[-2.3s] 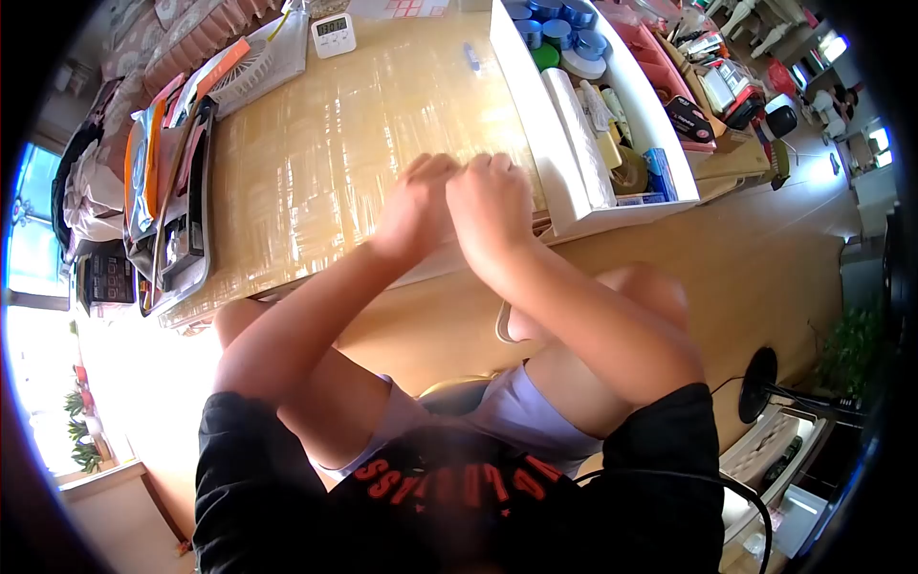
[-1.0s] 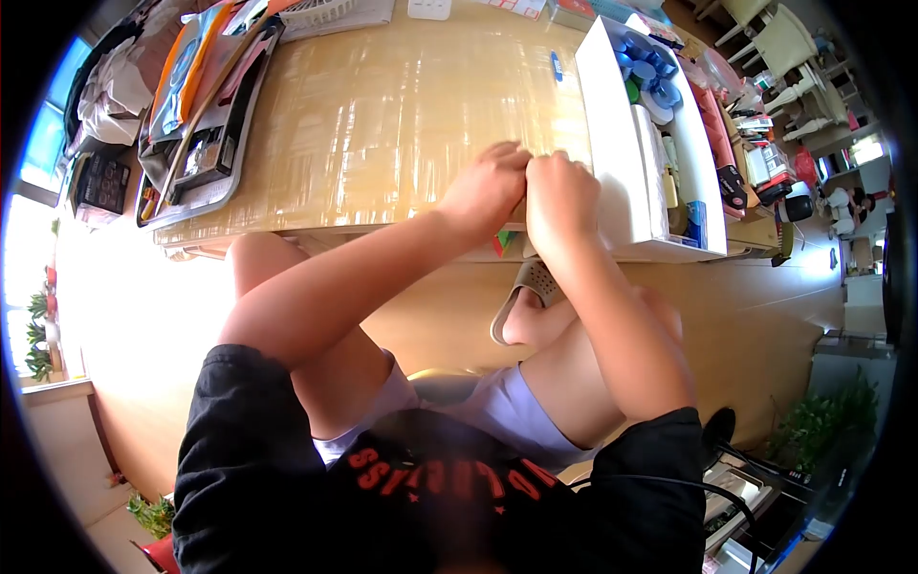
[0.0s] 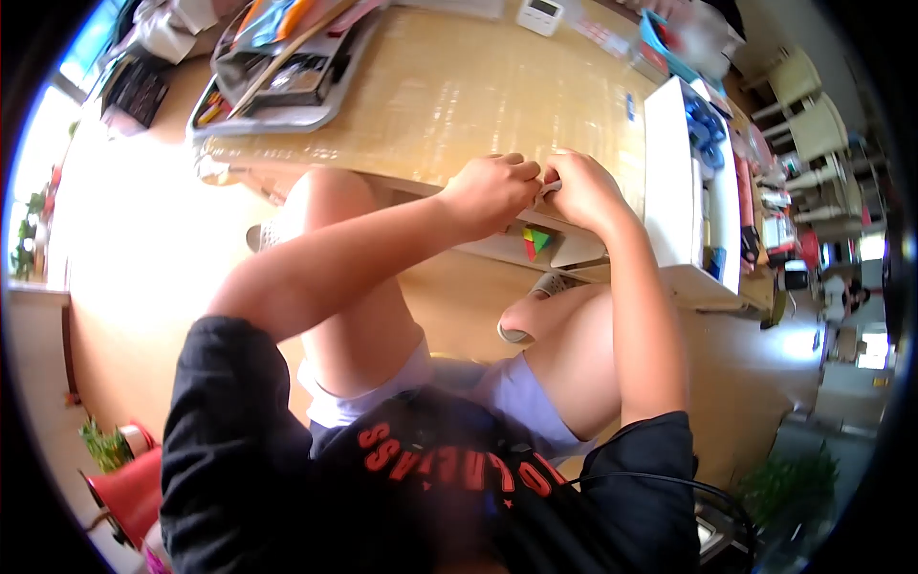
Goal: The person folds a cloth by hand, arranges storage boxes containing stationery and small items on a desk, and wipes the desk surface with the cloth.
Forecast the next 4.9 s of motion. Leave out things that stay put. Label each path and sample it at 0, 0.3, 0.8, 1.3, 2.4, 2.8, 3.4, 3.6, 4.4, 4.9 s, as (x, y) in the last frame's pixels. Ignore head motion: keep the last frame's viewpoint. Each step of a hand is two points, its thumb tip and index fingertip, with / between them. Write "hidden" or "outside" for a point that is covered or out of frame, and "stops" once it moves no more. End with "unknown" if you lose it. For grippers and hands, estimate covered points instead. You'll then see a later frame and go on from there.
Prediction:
white cloth: (549, 188) (514, 120) (498, 83) (434, 139) (434, 10) (436, 82) (496, 27) (494, 48) (543, 42) (537, 106)
left hand: (515, 203)/(524, 195) (491, 130)/(502, 123) (475, 94)/(483, 88) (412, 141)/(427, 128) (407, 5)/(424, 2) (400, 79)/(415, 79) (477, 23)/(481, 23) (468, 41)/(480, 43) (525, 31)/(534, 36) (508, 101)/(525, 96)
right hand: (557, 187)/(550, 183) (516, 127)/(517, 120) (495, 83)/(502, 76) (453, 140)/(441, 130) (448, 18)/(440, 8) (454, 86)/(436, 78) (503, 17)/(493, 15) (516, 55)/(498, 45) (562, 42)/(552, 38) (560, 108)/(543, 102)

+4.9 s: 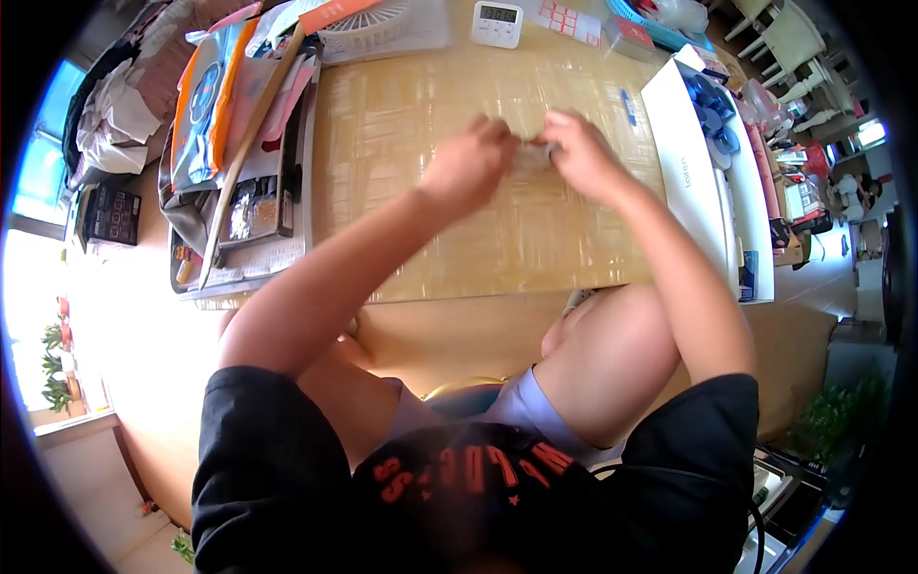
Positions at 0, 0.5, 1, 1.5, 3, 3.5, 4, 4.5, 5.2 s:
white cloth: (531, 155) (543, 159) (559, 61) (592, 171) hidden hidden hidden hidden hidden
left hand: (496, 160)/(514, 147) (509, 170)/(528, 160) (536, 61)/(545, 63) (568, 189)/(580, 186) (605, 239)/(608, 236) (610, 113)/(613, 114) unknown
right hand: (557, 149)/(536, 147) (566, 161)/(559, 164) (570, 61)/(566, 59) (614, 194)/(608, 187) (633, 242)/(633, 235) (614, 95)/(615, 104) unknown

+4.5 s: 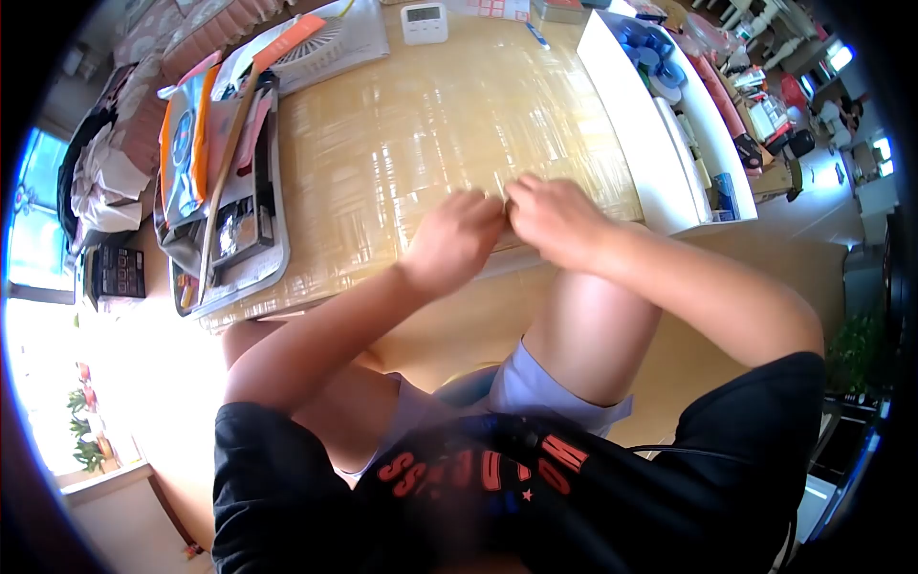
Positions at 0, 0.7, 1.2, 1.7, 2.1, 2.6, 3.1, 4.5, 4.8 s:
white cloth: hidden hidden hidden (325, 174) (355, 196) (384, 185) (380, 170) (392, 198) (376, 190)
left hand: (489, 230)/(495, 225) (440, 70)/(446, 66) (428, 215)/(425, 210) (299, 197)/(316, 183) (333, 186)/(354, 192) (334, 179)/(371, 174) (346, 178)/(358, 162) (362, 187)/(385, 184) (330, 171)/(354, 163)
right hand: (534, 217)/(530, 214) (460, 53)/(459, 52) (454, 198)/(454, 191) (353, 142)/(349, 138) (379, 187)/(362, 164) (415, 160)/(405, 124) (408, 153)/(409, 122) (393, 167)/(387, 163) (399, 165)/(404, 159)

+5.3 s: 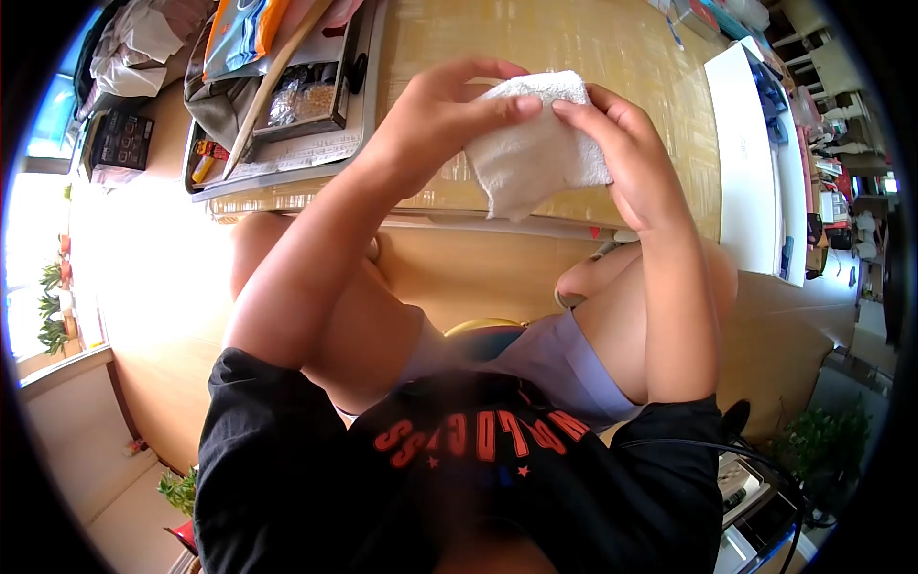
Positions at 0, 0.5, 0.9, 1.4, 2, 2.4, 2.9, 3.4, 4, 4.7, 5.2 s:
white cloth: (535, 143) (513, 134) (492, 147) (518, 142) (519, 132) (523, 136) (520, 138) (519, 136) (436, 196) (458, 78) (456, 19)
left hand: (528, 92)/(519, 92) (476, 149)/(480, 129) (469, 173)/(469, 153) (496, 179)/(500, 156) (502, 143)/(503, 136) (501, 127)/(493, 116) (502, 117)/(493, 123) (499, 124)/(483, 129) (408, 232)/(420, 200) (412, 78)/(425, 75) (425, 12)/(429, 10)
right hand: (562, 105)/(541, 101) (540, 162)/(538, 135) (528, 167)/(538, 160) (570, 135)/(573, 120) (546, 152)/(542, 140) (542, 142)/(548, 114) (544, 129)/(533, 120) (561, 133)/(548, 120) (481, 214)/(454, 200) (479, 76)/(460, 69) (468, 14)/(455, 8)

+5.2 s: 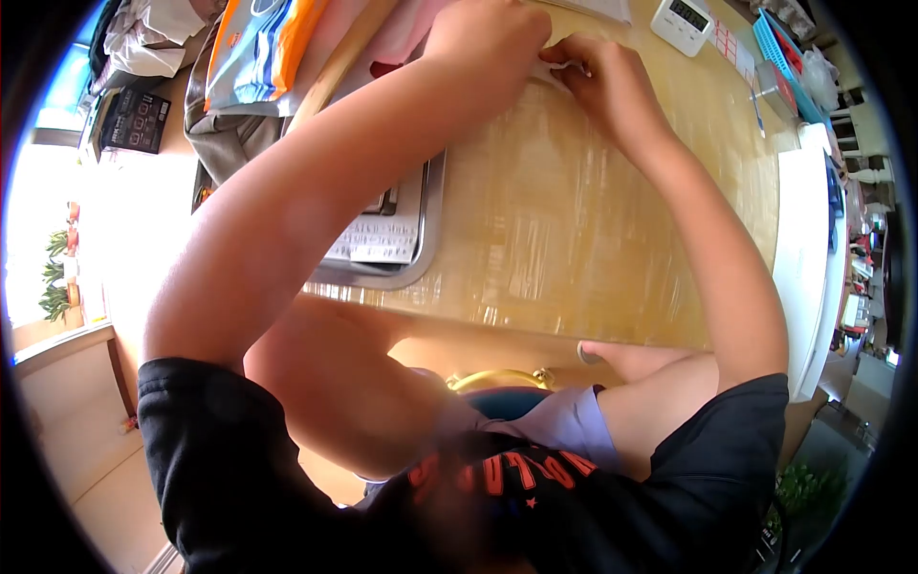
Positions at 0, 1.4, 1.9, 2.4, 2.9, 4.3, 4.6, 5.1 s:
white cloth: (548, 72) (594, 339) (632, 364) (645, 270) (647, 76) (679, 235) (663, 346) (715, 236)
left hand: (511, 54)/(515, 51) (560, 335)/(571, 340) (597, 379)/(609, 376) (607, 274)/(637, 260) (629, 65)/(635, 63) (663, 236)/(672, 233) (646, 342)/(653, 343) (699, 233)/(706, 233)
right hand: (563, 67)/(547, 54) (628, 347)/(607, 334) (657, 382)/(649, 375) (671, 280)/(660, 271) (675, 88)/(664, 73) (701, 231)/(687, 222) (691, 346)/(676, 337) (737, 241)/(724, 233)

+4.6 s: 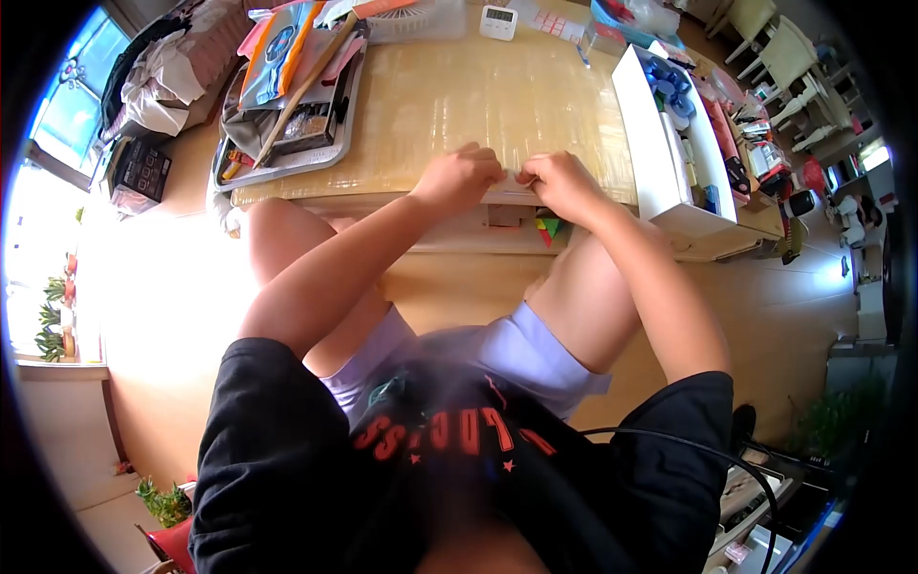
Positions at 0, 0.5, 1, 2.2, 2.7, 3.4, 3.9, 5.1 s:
white cloth: (511, 184) (532, 118) (539, 52) (580, 182) hidden hidden hidden (517, 113)
left hand: (492, 180)/(497, 179) (514, 118)/(522, 117) (525, 52)/(533, 49) (555, 189)/(566, 183) (567, 117)/(576, 115) (574, 73)/(579, 69) (583, 131)/(588, 125) (460, 87)/(455, 72)
right hand: (537, 181)/(523, 179) (556, 117)/(543, 117) (553, 53)/(546, 49) (600, 188)/(593, 186) (589, 106)/(588, 109) (591, 63)/(588, 66) (603, 120)/(600, 124) (542, 116)/(543, 111)

